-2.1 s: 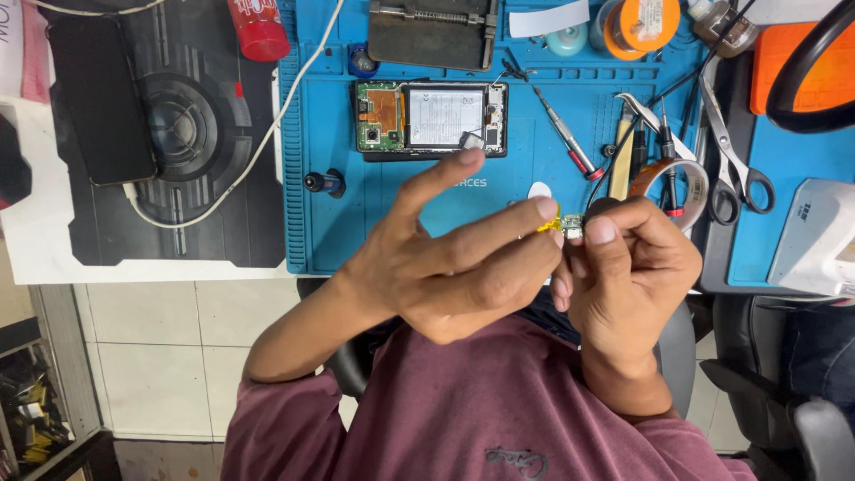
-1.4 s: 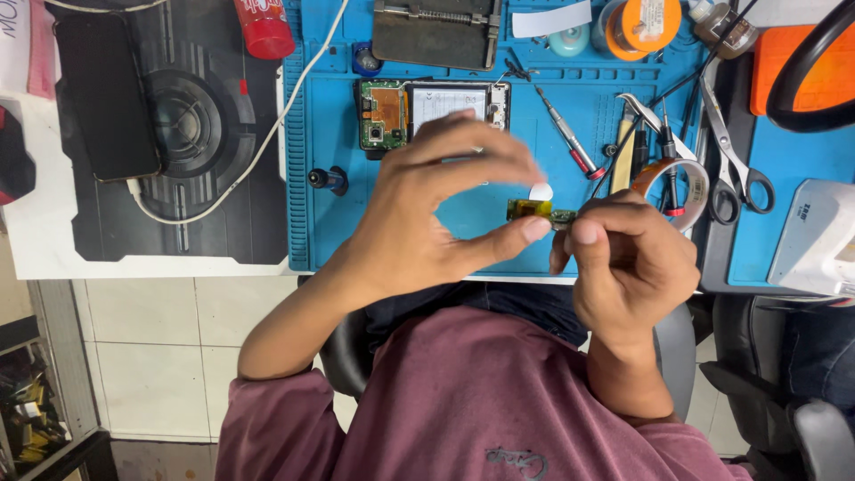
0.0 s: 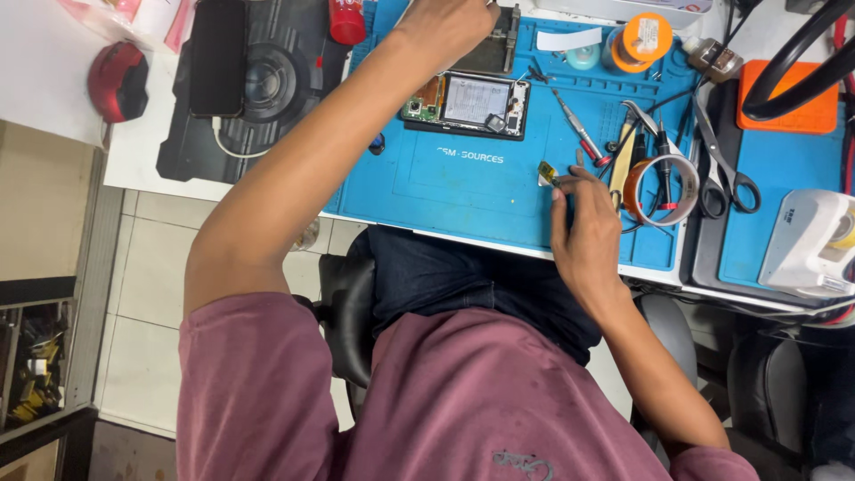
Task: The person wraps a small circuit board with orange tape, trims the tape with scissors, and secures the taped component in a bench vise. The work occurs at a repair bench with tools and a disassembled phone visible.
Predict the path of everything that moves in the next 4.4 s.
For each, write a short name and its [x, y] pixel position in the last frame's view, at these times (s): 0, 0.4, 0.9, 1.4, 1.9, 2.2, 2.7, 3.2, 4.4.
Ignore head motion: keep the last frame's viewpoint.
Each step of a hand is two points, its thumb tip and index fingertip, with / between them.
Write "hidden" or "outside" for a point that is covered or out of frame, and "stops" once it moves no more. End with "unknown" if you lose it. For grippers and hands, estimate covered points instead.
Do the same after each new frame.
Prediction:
small circuit board wrapped in yellow-orange tape: [550, 175] [555, 167] [586, 185] [545, 204] stops
small dark blue bottle: [375, 142] [375, 142] [375, 142] [375, 142] [375, 142] [375, 142] [507, 167] [545, 182] hidden
small black bottle cap: [612, 147] [612, 147] [612, 147] [612, 147] [585, 146] [568, 145] [536, 143] [584, 183] hidden
straight silver tweezers: [581, 163] [580, 159] [578, 170] [576, 196] stops
right hand: [548, 176]/[554, 170] [561, 170]/[568, 166] [585, 207]/[591, 207] [593, 206]/[604, 189] [615, 165]/[614, 121] [613, 156]/[601, 120] [543, 161]/[551, 139] [588, 197]/[597, 178] outside

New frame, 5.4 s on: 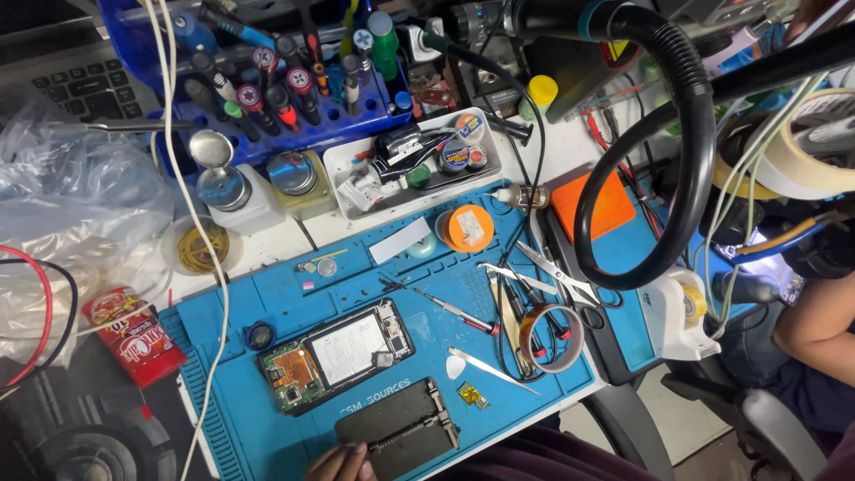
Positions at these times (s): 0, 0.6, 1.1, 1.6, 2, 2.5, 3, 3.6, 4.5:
small circuit board wrapped in yellow-orange tape: [473, 395] [473, 395] [473, 395] [473, 395] [473, 395] [474, 388] [475, 381] [479, 395] [455, 430]
flat dark metal vise with spring clamp: [397, 432] [397, 432] [397, 432] [397, 432] [397, 432] [403, 431] [402, 424] [402, 433] [440, 441]
left hand: [368, 448]/[363, 435] [364, 446]/[365, 437] [375, 437]/[373, 429] [388, 403]/[379, 383] [383, 396]/[378, 387] [420, 406]/[406, 379] [415, 397]/[408, 384] [406, 411]/[399, 412] [457, 411]/[446, 381]
right hand: [574, 76]/[584, 57] [586, 106]/[597, 87] [641, 228]/[655, 208] unknown

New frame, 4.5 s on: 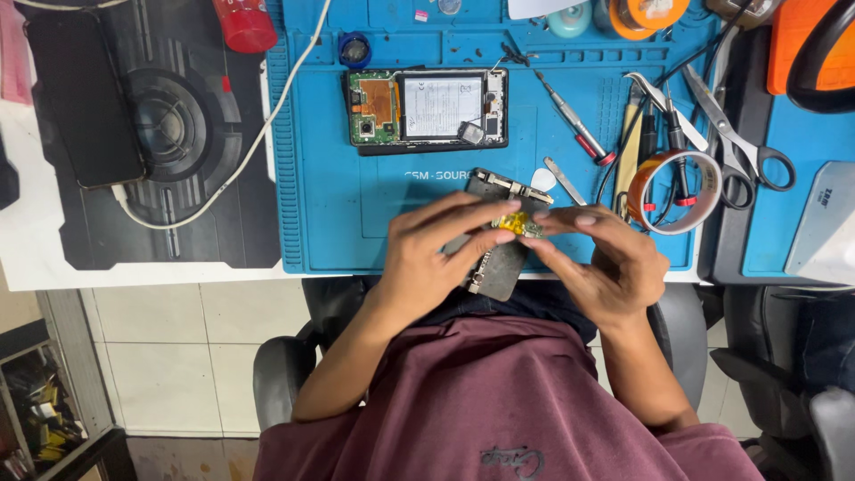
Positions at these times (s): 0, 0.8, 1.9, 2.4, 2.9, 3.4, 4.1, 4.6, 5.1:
small circuit board wrapped in yellow-orange tape: [520, 224] [532, 205] [490, 208] [500, 206] [508, 208] stops
left hand: [512, 239]/[518, 200] [471, 195]/[494, 169] [468, 214]/[468, 189] [479, 219]/[477, 194] [470, 214]/[468, 196] [475, 215]/[476, 198] [482, 213]/[481, 197] stops
right hand: [533, 243]/[579, 210] [552, 205]/[555, 187] [514, 224]/[524, 205] [525, 226]/[535, 207] [527, 228]/[534, 202] [528, 224]/[535, 205] [528, 223]/[536, 203] [530, 223]/[535, 201] [526, 228]/[534, 204]

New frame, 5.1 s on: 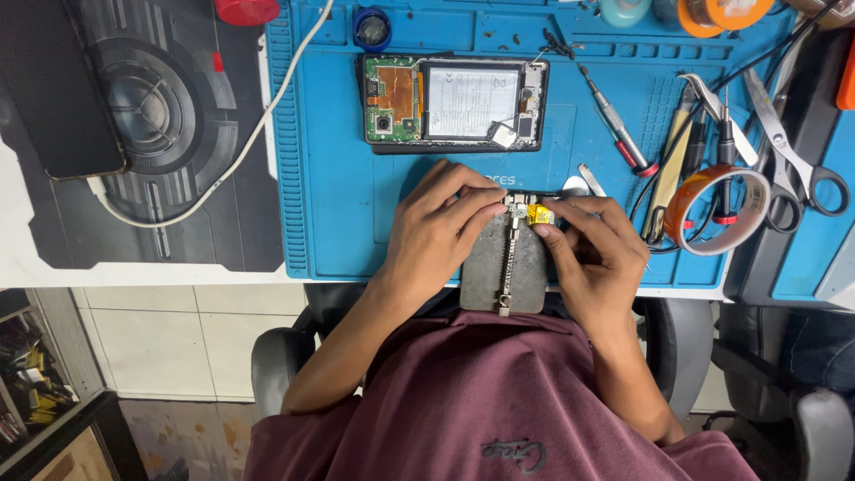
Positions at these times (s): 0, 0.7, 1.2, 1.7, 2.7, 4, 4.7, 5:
small circuit board wrapped in yellow-orange tape: [533, 212] [525, 210] [525, 209] [536, 210] [532, 220] [546, 204] [576, 193] [581, 203]
left hand: [503, 209]/[504, 192] [491, 209]/[490, 194] [489, 206]/[490, 192] [491, 206]/[491, 193] [510, 226]/[513, 208] [514, 219]/[514, 182] [491, 205]/[508, 177] [475, 207]/[499, 172]
right hand: [540, 226]/[552, 201] [533, 223]/[543, 200] [532, 221]/[542, 196] [542, 222]/[550, 197] [548, 222]/[545, 218] [566, 216]/[568, 200] [583, 209]/[594, 202] [591, 216]/[592, 208]

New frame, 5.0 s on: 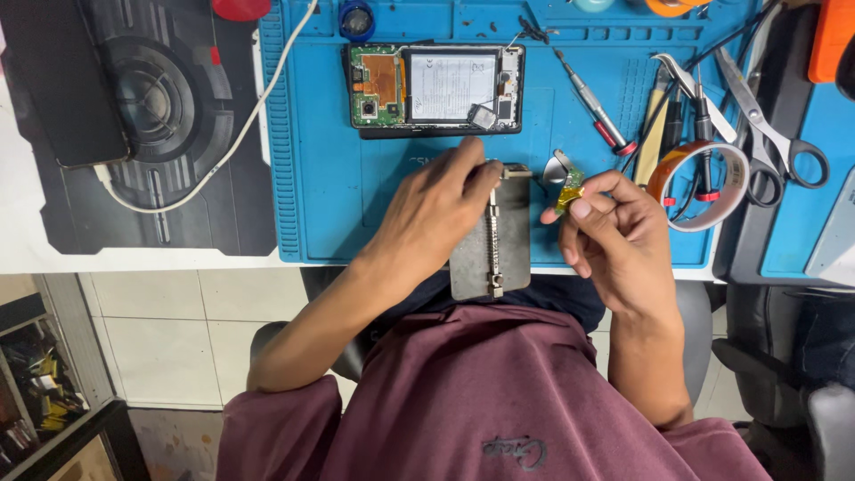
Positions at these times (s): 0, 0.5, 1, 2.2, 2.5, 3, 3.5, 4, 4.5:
small circuit board wrapped in yellow-orange tape: [570, 191] [537, 207] [542, 208] [530, 194] [525, 193] [524, 199] [531, 202] [514, 201] [515, 200]
flat dark metal vise with spring clamp: [490, 232] [510, 285] [512, 287] [492, 232] stops
left hand: [467, 198]/[489, 163] [498, 213]/[499, 213] [502, 212]/[504, 208] [490, 210]/[489, 175] [511, 252]/[491, 188] [508, 331]/[489, 197] [506, 313]/[493, 212] [507, 310]/[480, 201] [493, 212]/[487, 190]
right hand: [580, 203]/[581, 196] [555, 216]/[563, 202] [561, 215]/[568, 201] [540, 206]/[549, 182] [535, 206]/[545, 182] [536, 213]/[543, 188] [539, 216]/[547, 188] [527, 215]/[534, 190] [527, 212]/[534, 188]

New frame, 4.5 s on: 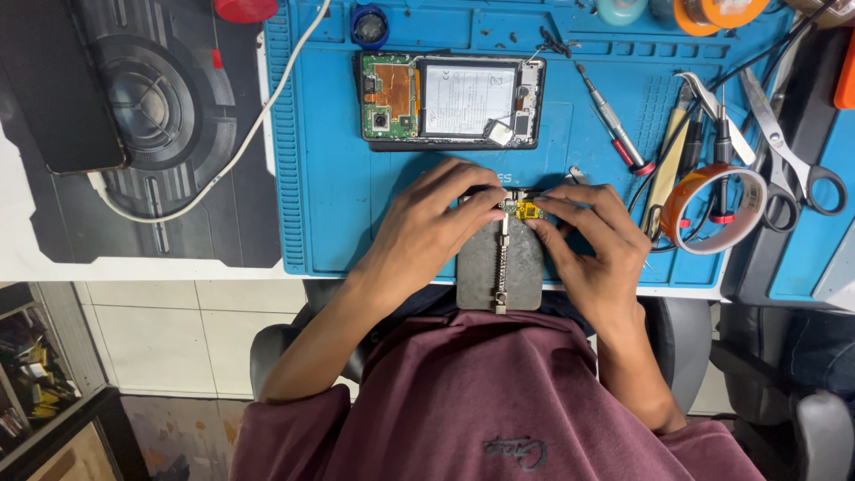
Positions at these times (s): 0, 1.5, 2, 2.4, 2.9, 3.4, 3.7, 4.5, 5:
left hand: [501, 221]/[496, 199] [489, 212]/[491, 192] [481, 212]/[497, 189] [489, 205]/[488, 189] [486, 208]/[489, 190] [486, 206]/[490, 191] [486, 204]/[491, 191] [503, 228]/[489, 193] [513, 246]/[491, 189]

